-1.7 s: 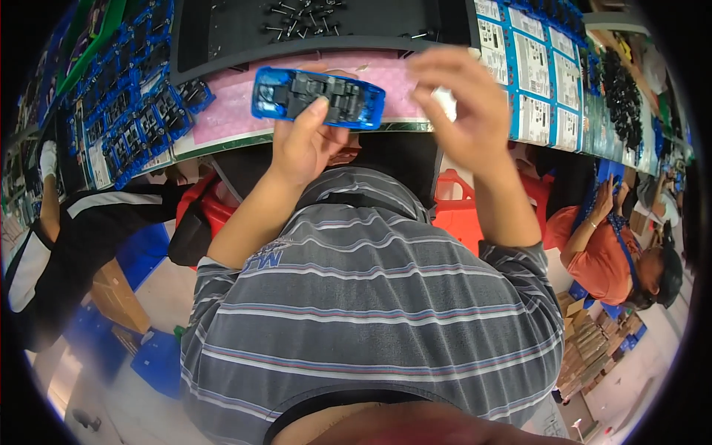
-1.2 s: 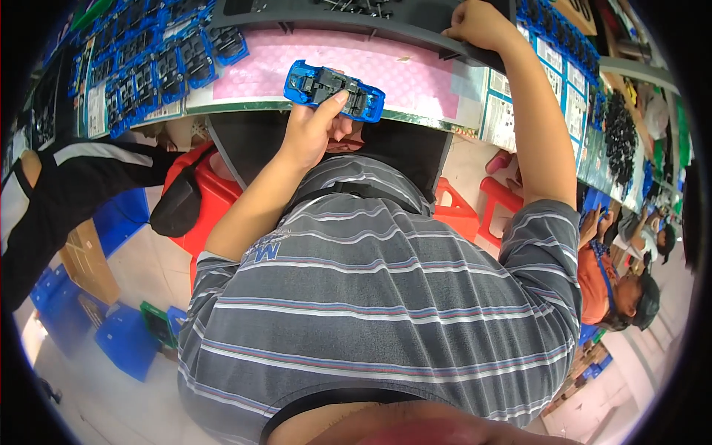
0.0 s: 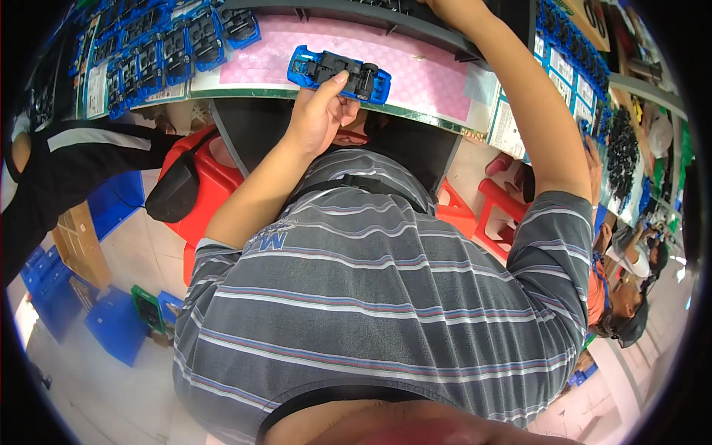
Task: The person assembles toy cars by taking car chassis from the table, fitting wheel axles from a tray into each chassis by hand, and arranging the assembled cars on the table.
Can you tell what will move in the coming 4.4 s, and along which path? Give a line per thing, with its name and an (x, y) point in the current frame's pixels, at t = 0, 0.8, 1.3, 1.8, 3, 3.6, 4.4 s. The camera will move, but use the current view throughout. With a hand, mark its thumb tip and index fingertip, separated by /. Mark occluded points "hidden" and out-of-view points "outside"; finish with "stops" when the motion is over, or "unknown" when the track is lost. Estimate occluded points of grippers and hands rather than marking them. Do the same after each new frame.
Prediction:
blue toy car chassis: (339, 75) (355, 68) (235, 97) (87, 115) hidden hidden hidden
blue toy car chassis: hidden hidden hidden hidden (526, 62) (355, 74) (350, 67)
left hand: (343, 73)/(356, 74) (369, 94)/(373, 97) (205, 88)/(219, 68) (80, 115)/(89, 109) (373, 102)/(371, 70) (357, 72)/(361, 63) (348, 65)/(357, 66)
right hand: outside (340, 83)/(357, 58) (396, 71)/(404, 65) (464, 83)/(471, 86) (536, 108)/(541, 106) (464, 19)/(484, 22) (476, 30)/(482, 22)

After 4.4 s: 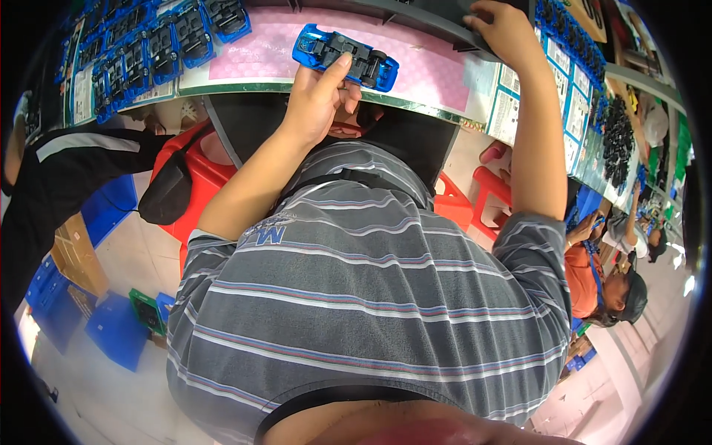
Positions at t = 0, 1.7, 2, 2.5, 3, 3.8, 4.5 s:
blue toy car chassis: (346, 58) (307, 69) (128, 84) (82, 99) (66, 101) hidden hidden
blue toy car chassis: hidden hidden hidden hidden hidden (592, 103) (396, 59)
wheel axle: (375, 68) (337, 85) hidden hidden hidden hidden hidden
left hand: (345, 57)/(353, 57) (303, 68)/(305, 58) (122, 84)/(125, 75) (77, 100)/(81, 99) (75, 102)/(70, 106) (256, 45)/(255, 36) (418, 83)/(407, 57)
right hand: (475, 21)/(480, 12) (363, 84)/(360, 70) (419, 44)/(421, 41) (412, 44)/(414, 42) (431, 54)/(433, 51) (585, 108)/(588, 120) (423, 107)/(439, 82)

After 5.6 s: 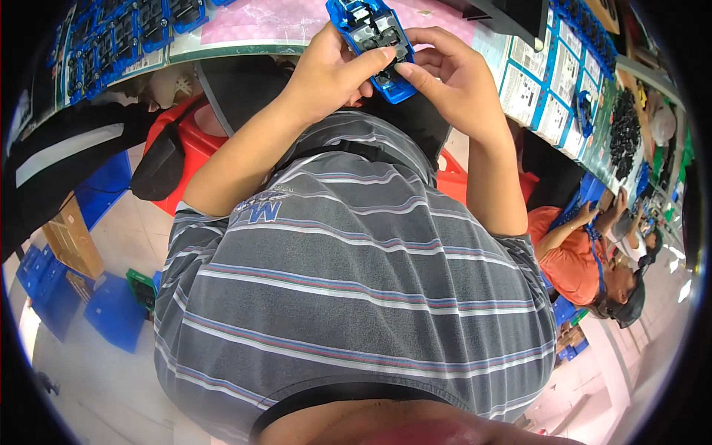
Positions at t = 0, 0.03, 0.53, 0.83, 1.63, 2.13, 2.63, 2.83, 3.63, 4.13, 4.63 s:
blue toy car chassis: (374, 42) (373, 43) (373, 44) (372, 42) (324, 24) (328, 31) (356, 33) (351, 32) (344, 40) (336, 34) (344, 34)
wheel axle: hidden hidden hidden hidden hidden (432, 14) (392, 25) (399, 35) (390, 57) (414, 39) (372, 50)
left hand: (390, 49)/(387, 46) (390, 51)/(387, 46) (390, 49)/(386, 48) (386, 46)/(387, 45) (340, 25)/(340, 11) (342, 30)/(347, 15) (369, 31)/(368, 29) (368, 40)/(368, 30) (367, 54)/(363, 48) (348, 35)/(350, 33) (351, 31)/(353, 30)
right hand: (405, 70)/(403, 39) (405, 72)/(403, 39) (402, 74)/(397, 36) (402, 75)/(395, 37) outside (442, 24)/(421, 3) (382, 58)/(374, 34) (389, 53)/(383, 32) (376, 62)/(376, 44) (391, 54)/(401, 23) (352, 68)/(378, 24)

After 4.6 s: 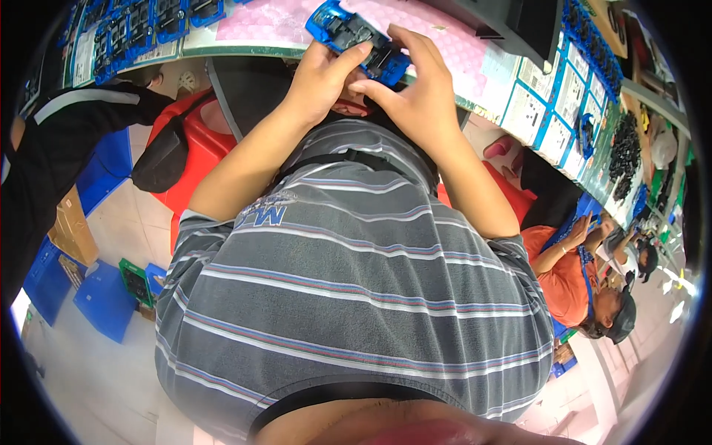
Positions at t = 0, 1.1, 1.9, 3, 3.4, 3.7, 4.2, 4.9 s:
blue toy car chassis: (358, 43) (357, 32) (345, 47) (341, 12) (322, 14) (320, 15) (329, 16) (366, 20)
wheel axle: (385, 61) (382, 50) (367, 66) (346, 30) (321, 34) hidden hidden hidden
left hand: (366, 41)/(367, 40) (369, 35)/(367, 35) (343, 46)/(356, 44) (343, 12)/outside (334, 13)/outside (327, 18)/outside (342, 9)/outside (368, 16)/(373, 10)
right hand: (364, 78)/(393, 36) outside (443, 135)/(445, 125) (390, 143)/(389, 141) (373, 134)/(374, 133) (374, 131)/(376, 130) (326, 144)/(320, 146) (409, 115)/(410, 114)

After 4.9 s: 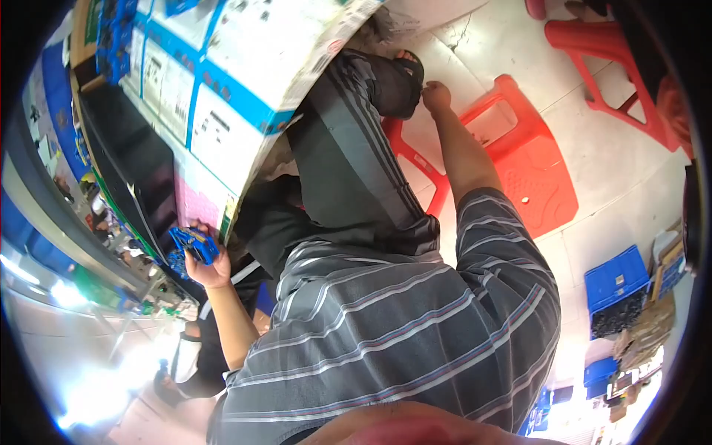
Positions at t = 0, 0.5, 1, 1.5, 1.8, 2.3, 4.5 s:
blue toy car chassis: (195, 244) (216, 229) (219, 257) (225, 269) (234, 274) (219, 297) hidden
wheel axle: hidden (233, 226) (237, 248) (240, 267) (242, 278) (227, 297) hidden
wheel axle: hidden (422, 99) (205, 264) (215, 272) (225, 272) (210, 299) hidden
left hand: (187, 256)/(194, 226) (211, 237)/(213, 214) (230, 252)/(234, 240) (237, 267)/(230, 255) (234, 280)/(224, 262) (214, 302)/(216, 299) unknown
right hand: (421, 91)/(423, 87) (407, 104)/(414, 95) (221, 273)/(201, 267) (223, 277)/(203, 274) (196, 228)/(193, 229) (195, 203)/(195, 199) (192, 181)/(186, 181)

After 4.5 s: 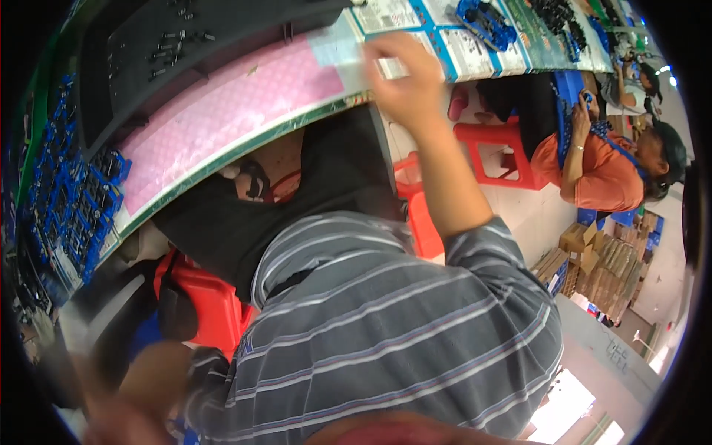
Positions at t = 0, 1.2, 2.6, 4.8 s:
blue toy car chassis: (481, 24) (214, 110) (227, 94) hidden
blue toy car chassis: (497, 22) (497, 22) (497, 22) (467, 14)
right hand: (366, 53)/(370, 48) (218, 29)/(206, 15) (181, 56)/(170, 24) (482, 38)/(484, 2)

